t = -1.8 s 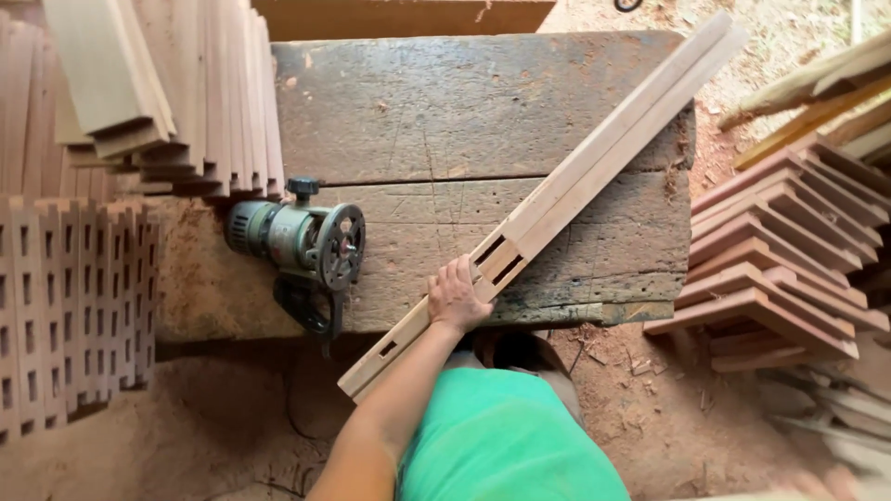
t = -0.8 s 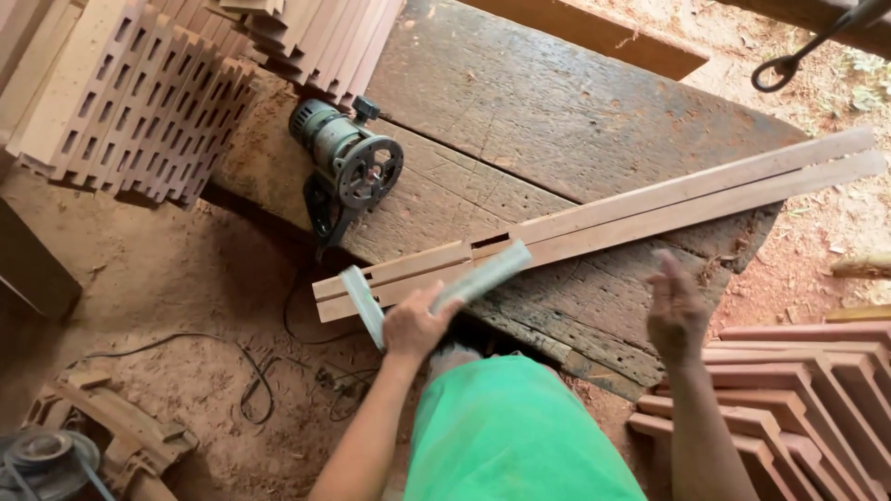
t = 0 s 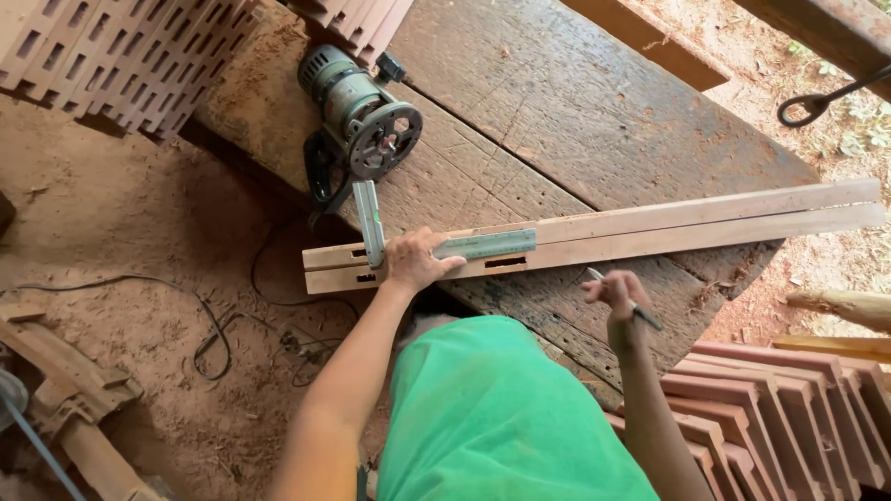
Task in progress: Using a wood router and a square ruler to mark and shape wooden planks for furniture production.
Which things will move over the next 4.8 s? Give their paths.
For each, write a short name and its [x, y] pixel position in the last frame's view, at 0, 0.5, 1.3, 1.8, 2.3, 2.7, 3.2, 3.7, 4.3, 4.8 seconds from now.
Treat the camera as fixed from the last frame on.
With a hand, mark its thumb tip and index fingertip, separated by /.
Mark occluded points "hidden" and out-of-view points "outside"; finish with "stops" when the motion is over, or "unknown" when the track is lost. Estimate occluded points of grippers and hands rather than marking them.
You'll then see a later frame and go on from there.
metal try square: [462, 248] [459, 248] [457, 247] [458, 247] [457, 246] [454, 220] [501, 235] [520, 222] [520, 215] [520, 213]
black and silver pen: [626, 301] [604, 283] [563, 268] [558, 267] [556, 266] [587, 316] [541, 310] [546, 284] stops
left hand: [460, 264]/[446, 242] [458, 265]/[447, 244] [455, 261]/[445, 242] [455, 262]/[444, 243] [454, 262]/[445, 242] [477, 243]/[454, 235] [516, 227]/[496, 240] [513, 301]/[518, 221] [506, 290]/[520, 216] [508, 287]/[521, 215]
right hand: [606, 279]/[607, 275] [573, 258]/[562, 255] [538, 260]/[540, 252] [535, 259]/[536, 252] [535, 258]/[535, 251] [569, 285]/[560, 276] [520, 297]/[521, 287] [526, 275]/[527, 268] [530, 271]/[532, 262] [530, 270]/[532, 260]

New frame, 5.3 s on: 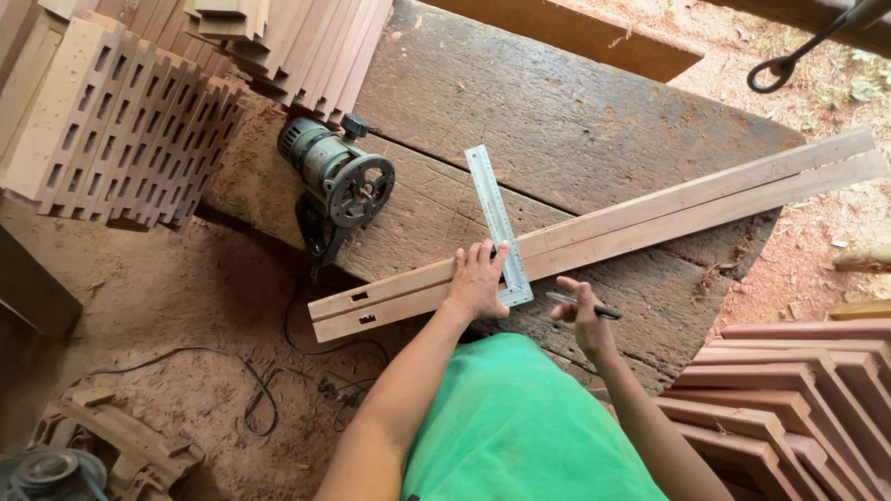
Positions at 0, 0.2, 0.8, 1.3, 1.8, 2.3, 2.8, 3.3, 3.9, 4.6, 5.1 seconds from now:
black and silver pen: [585, 305] [573, 289] [558, 278] [554, 297] [545, 271] [543, 270] [584, 263] [556, 295] [550, 295] [569, 346] [558, 307]
right hand: [564, 286]/[551, 280] [555, 274]/[545, 264] [543, 274]/[537, 265] [542, 293]/[540, 288] [532, 272]/[531, 257] [528, 269]/[525, 257] [570, 256]/[571, 244] [540, 293]/[539, 286] [538, 297]/[539, 297] [550, 350]/[549, 341] [548, 309]/[545, 290]

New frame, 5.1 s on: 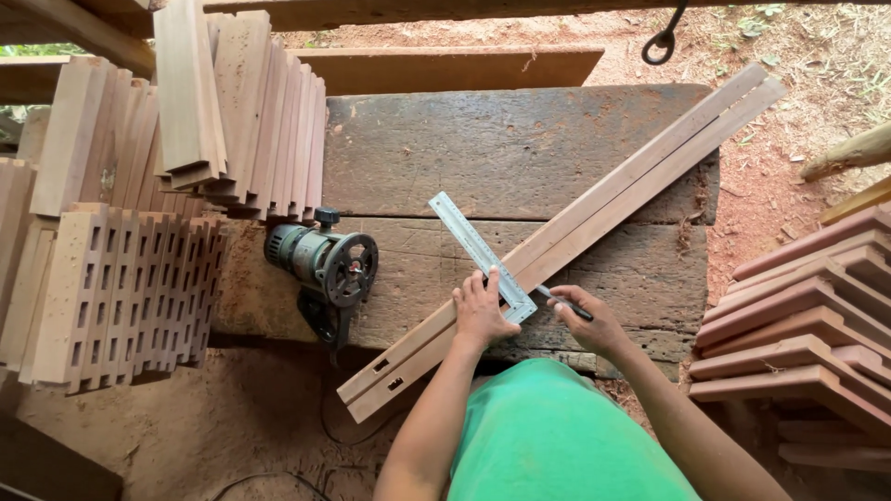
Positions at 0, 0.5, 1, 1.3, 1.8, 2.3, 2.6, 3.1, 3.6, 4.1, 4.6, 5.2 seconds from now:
long mortised wooden plank: [567, 249] [567, 249] [567, 249] [567, 249] [567, 249] [567, 249] [567, 249] [567, 249] [553, 247] [555, 256] [570, 263] [581, 289]
metal try square: [490, 266] [491, 263] [490, 262] [490, 262] [490, 265] [490, 269] [584, 290] [763, 292] [731, 319] [694, 323] [699, 308] [693, 317]
black and silver pen: [567, 303] [561, 297] [545, 295] [542, 291] [539, 288] [596, 313] [633, 308] [714, 298] hidden hidden hidden [710, 360]
left hand: [519, 329]/[492, 269] [519, 328]/[493, 268] [519, 328]/[493, 268] [518, 328]/[492, 268] [516, 331]/[492, 271] [514, 331]/[506, 286] [563, 339]/[577, 313] [447, 348]/[440, 343] [318, 394]/[343, 392] [320, 400]/[346, 398] [345, 394]/[352, 403] [442, 352]/[434, 345]
right hand: [559, 309]/[550, 293] [547, 296]/[541, 285] [530, 299]/[525, 288] [529, 294]/[525, 286] [526, 289]/[525, 285] [582, 310]/[574, 302] [610, 323]/[592, 317] [744, 320]/[714, 322] [684, 335]/[690, 306] [656, 340]/[659, 320] [669, 318]/[696, 303] [673, 346]/[700, 333]

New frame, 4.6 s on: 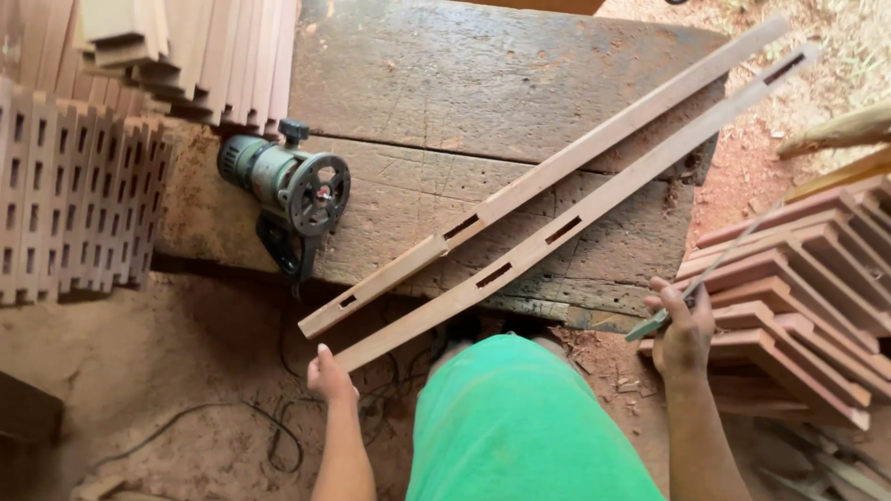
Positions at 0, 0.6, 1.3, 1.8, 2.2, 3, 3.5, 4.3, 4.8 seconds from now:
long mortised wooden plank: [543, 177] [543, 177] [543, 177] [543, 177] [543, 177] [543, 177] [546, 190] [531, 202] [534, 212]
long mortised wooden plank: [574, 223] [587, 251] [587, 251] [587, 251] [585, 248] [570, 223] [563, 214] [544, 224] [546, 232]
metal try square: [700, 278] [695, 287] [619, 301] [595, 288] [659, 302] [651, 292] [657, 285] stops
black and silver pen: hidden [705, 331] [644, 325] [613, 331] hidden hidden hidden hidden hidden
left hand: [323, 344]/[329, 352] [429, 306]/[422, 299] [536, 366]/[548, 341] [525, 357]/[535, 331] [464, 346]/[451, 304] [444, 331]/[424, 296] [442, 308]/[410, 266] [440, 330]/[397, 275] [421, 334]/[395, 291]
right hand: [671, 287]/[697, 273] [670, 315]/[700, 304] [617, 326]/[622, 317] [584, 349]/[587, 338] [626, 345]/[633, 341] [617, 335]/[631, 331] [625, 328]/[642, 325] [635, 333]/[644, 326] [646, 336]/[651, 326]

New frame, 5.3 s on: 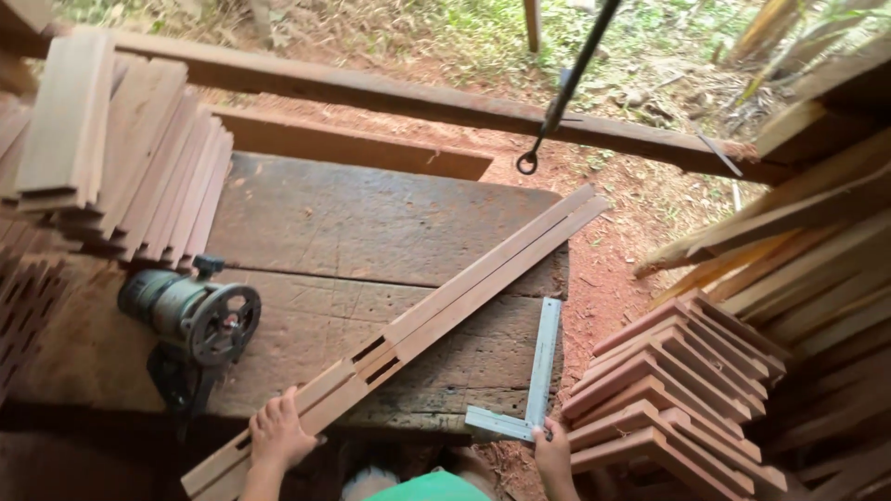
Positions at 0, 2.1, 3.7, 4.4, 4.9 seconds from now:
long mortised wooden plank: [432, 306] hidden [419, 270] [421, 298] [393, 287]
long mortised wooden plank: [444, 321] hidden [433, 288] [438, 314] [407, 306]
metal try square: [539, 383] outside hidden hidden hidden
right hand: [537, 431]/[538, 421] outside outside unknown

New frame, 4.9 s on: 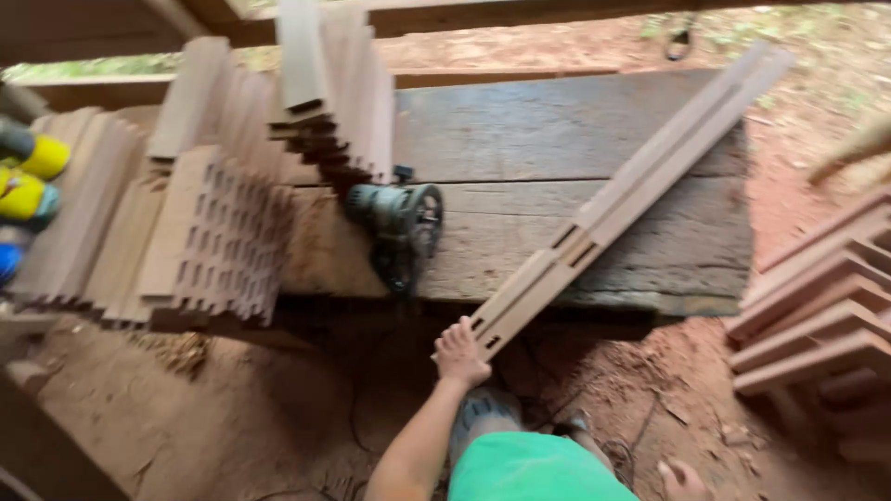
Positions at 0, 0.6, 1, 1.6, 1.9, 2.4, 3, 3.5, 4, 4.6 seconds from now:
long mortised wooden plank: [606, 198] [612, 177] [612, 177] [612, 177] [612, 177] [612, 177] [612, 177] [645, 189] [655, 177] [638, 162]
long mortised wooden plank: [622, 213] [634, 194] [634, 194] [634, 194] [634, 194] [634, 194] [634, 194] [665, 205] [676, 193] [667, 168]
green wood router: [395, 213] [395, 213] [411, 192] [417, 213] [408, 211] [425, 220] [434, 267] hidden hidden [698, 192]
left hand: [477, 363]/[459, 318] [351, 399]/[337, 383] unknown
right hand: [645, 477]/[652, 465] [394, 282]/[404, 251] [395, 282]/[408, 245] [409, 270]/[411, 260] [402, 293]/[409, 272] [406, 298]/[419, 275] [426, 340]/[436, 323] unknown

